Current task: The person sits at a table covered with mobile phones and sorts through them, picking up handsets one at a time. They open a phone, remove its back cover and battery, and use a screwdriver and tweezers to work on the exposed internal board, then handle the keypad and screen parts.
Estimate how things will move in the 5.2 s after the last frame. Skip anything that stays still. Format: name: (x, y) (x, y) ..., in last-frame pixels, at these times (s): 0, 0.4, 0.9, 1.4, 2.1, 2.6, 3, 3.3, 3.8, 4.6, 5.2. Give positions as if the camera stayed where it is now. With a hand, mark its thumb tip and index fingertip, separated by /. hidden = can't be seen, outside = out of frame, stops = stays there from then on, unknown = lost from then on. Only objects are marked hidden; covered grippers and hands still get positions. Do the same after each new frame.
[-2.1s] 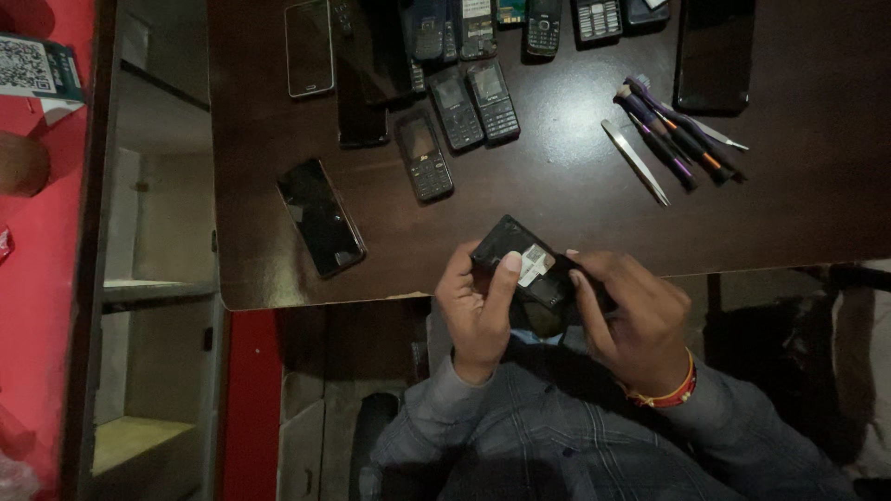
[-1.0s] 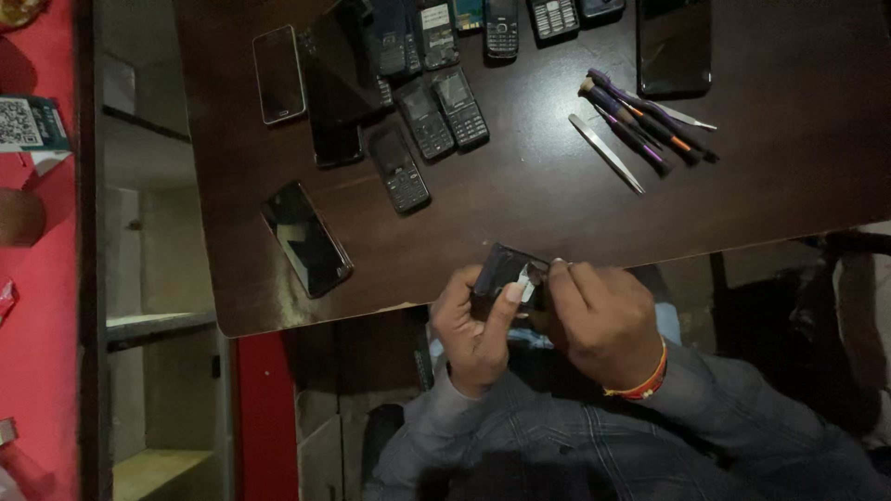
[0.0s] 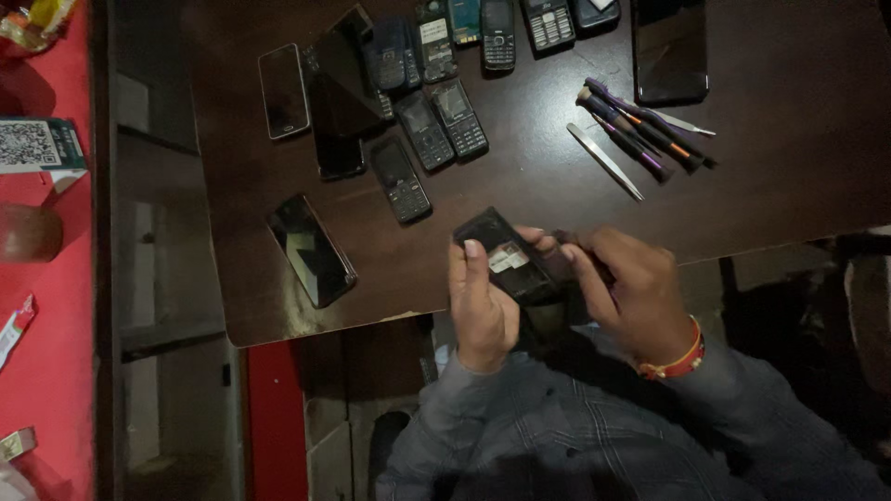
black phone rear housing frame: (504, 257) (499, 258) (503, 272) (502, 267) (498, 243) (515, 244) (531, 251) (535, 258) (557, 179) (548, 142) (548, 142)
blue phone circuit board with white label: (507, 259) (499, 259) (504, 273) (504, 269) (499, 244) (513, 246) (522, 252) (523, 255) (488, 251) (510, 259) (531, 282)
flat pry blade with yellow-taped handle: hidden (555, 269) (555, 271) (555, 273) (568, 265) (586, 277) (588, 276) (590, 286) (596, 216) (576, 178) (592, 183)
left hand: (469, 242)/(499, 228) (435, 255)/(478, 196) (439, 281)/(500, 222) (438, 263)/(511, 226) (433, 230)/(509, 191) (451, 245)/(509, 199) (462, 250)/(519, 201) (458, 246)/(513, 200) (429, 233)/(488, 192) (457, 229)/(521, 204) (502, 248)/(544, 238)
right hand: (568, 250)/(570, 245) (561, 281)/(567, 274) (559, 285)/(564, 264) (567, 281)/(575, 287) (584, 276)/(585, 273) (538, 297)/(559, 245) (542, 296)/(569, 255) (544, 308)/(572, 267) (566, 227)/(597, 202) (591, 199)/(585, 157) (538, 272)/(528, 232)

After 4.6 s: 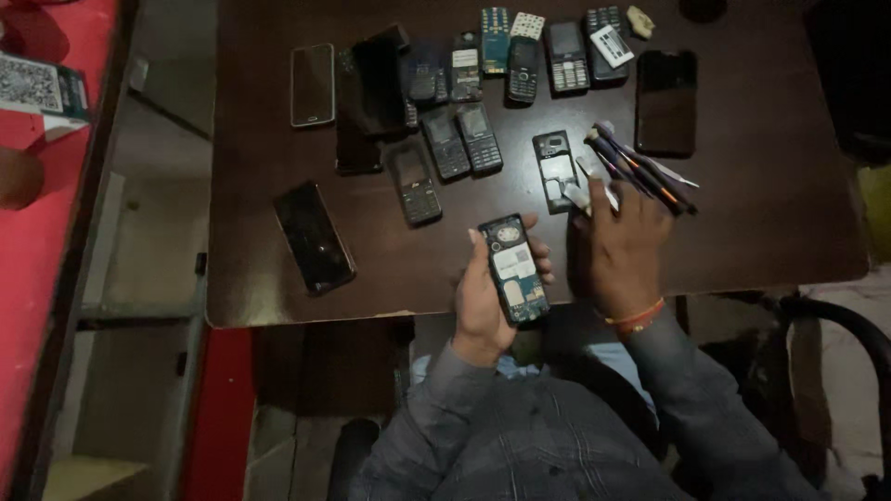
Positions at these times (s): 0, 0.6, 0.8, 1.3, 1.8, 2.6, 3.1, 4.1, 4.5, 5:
blue phone circuit board with white label: (514, 269) (534, 291) (531, 292) (532, 291) (538, 277) (545, 273) (551, 256) (536, 232) stops
phone front housing with gold keypad: hidden hidden hidden hidden (517, 286) (494, 266) (465, 262) (462, 241) stops
left hand: (469, 233)/(531, 219) (507, 257)/(546, 254) (510, 253)/(550, 266) (503, 250)/(549, 241) (513, 257)/(540, 240) (474, 248)/(499, 226) (430, 241)/(473, 243) (491, 275)/(442, 212) (465, 290)/(443, 251) (480, 288)/(464, 265)
right hand: (592, 225)/(593, 185) (546, 279)/(544, 239) (545, 279)/(546, 241) (551, 273)/(550, 238) (548, 260)/(553, 231) (570, 315)/(550, 276) (560, 295)/(580, 247) (532, 275)/(565, 227) (592, 271)/(604, 255) (588, 252)/(595, 245)

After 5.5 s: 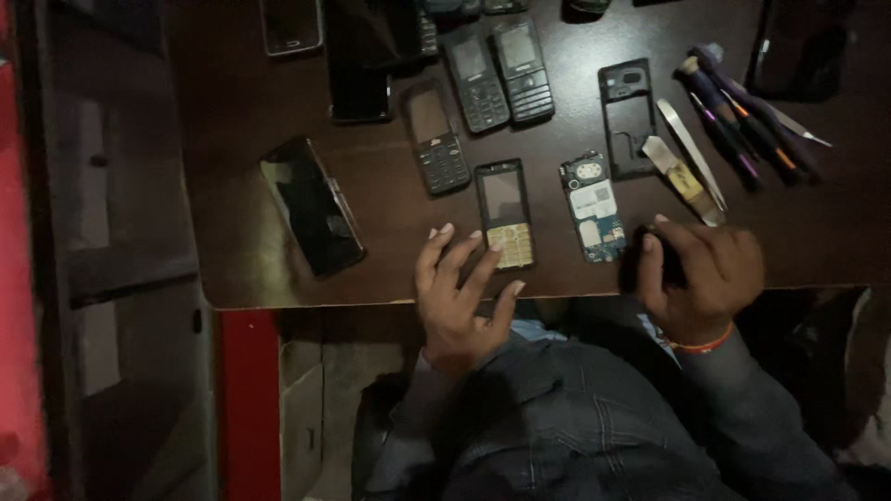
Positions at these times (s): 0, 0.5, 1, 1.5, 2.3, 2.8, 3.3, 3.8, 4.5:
flat pry blade with yellow-taped handle: (682, 180) (682, 180) (682, 180) (673, 150) (659, 147) (679, 179) stops
silver tweezers: (691, 152) (691, 152) (691, 152) (691, 152) (691, 152) (691, 152) (714, 139) (781, 212) (713, 239)
right hand: (653, 232)/(661, 223) (651, 235)/(660, 221) (611, 273)/(618, 239) (662, 173)/(676, 165) (658, 143)/(673, 148) (726, 167)/(735, 153) (713, 170)/(734, 163) (725, 223)/(748, 205) (665, 232)/(682, 230)

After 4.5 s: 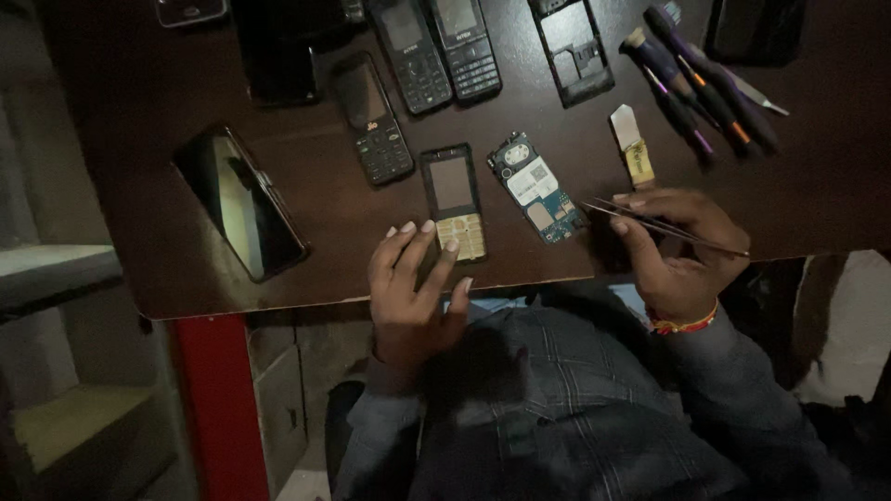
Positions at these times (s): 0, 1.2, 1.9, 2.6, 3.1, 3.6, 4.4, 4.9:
silver tweezers: (665, 227) (636, 230) (635, 230) (632, 233) (636, 233) (645, 234) (616, 249) (614, 252)
left hand: (461, 277)/(453, 243) (567, 292)/(553, 237) (566, 289)/(550, 232) (564, 285)/(547, 229) (565, 286)/(548, 229) (566, 287)/(549, 231) stops
right hand: (620, 213)/(636, 212) (587, 224)/(605, 210) (586, 224)/(605, 215) (587, 223)/(599, 208) (588, 223)/(601, 206) (598, 219)/(612, 206) (578, 228)/(594, 217) (576, 230)/(595, 220)

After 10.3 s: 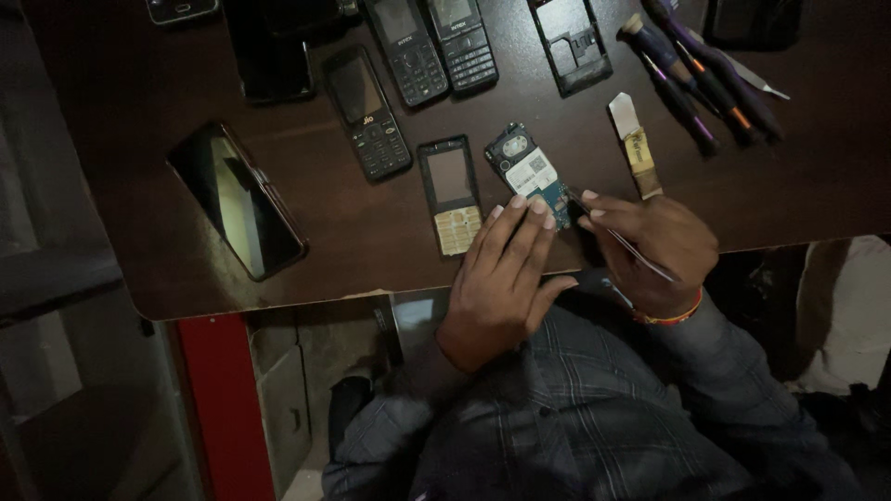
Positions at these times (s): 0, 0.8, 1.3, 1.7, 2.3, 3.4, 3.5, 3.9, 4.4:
silver tweezers: (622, 238) (618, 236) (618, 236) (613, 240) (618, 234) (672, 236) (670, 235) (666, 234) (662, 239)
left hand: (570, 283)/(548, 219) (571, 282)/(549, 219) (570, 280)/(548, 218) (571, 281)/(549, 219) (571, 279)/(549, 219) (393, 232)/(395, 215) (398, 228)/(395, 215) (394, 229)/(394, 214) (392, 236)/(392, 209)
right hand: (588, 217)/(601, 211) (584, 216)/(597, 211) (583, 216)/(598, 209) (580, 220)/(596, 209) (580, 214)/(598, 207) (630, 204)/(649, 204) (628, 203)/(647, 203) (621, 205)/(644, 202) (615, 209)/(635, 210)

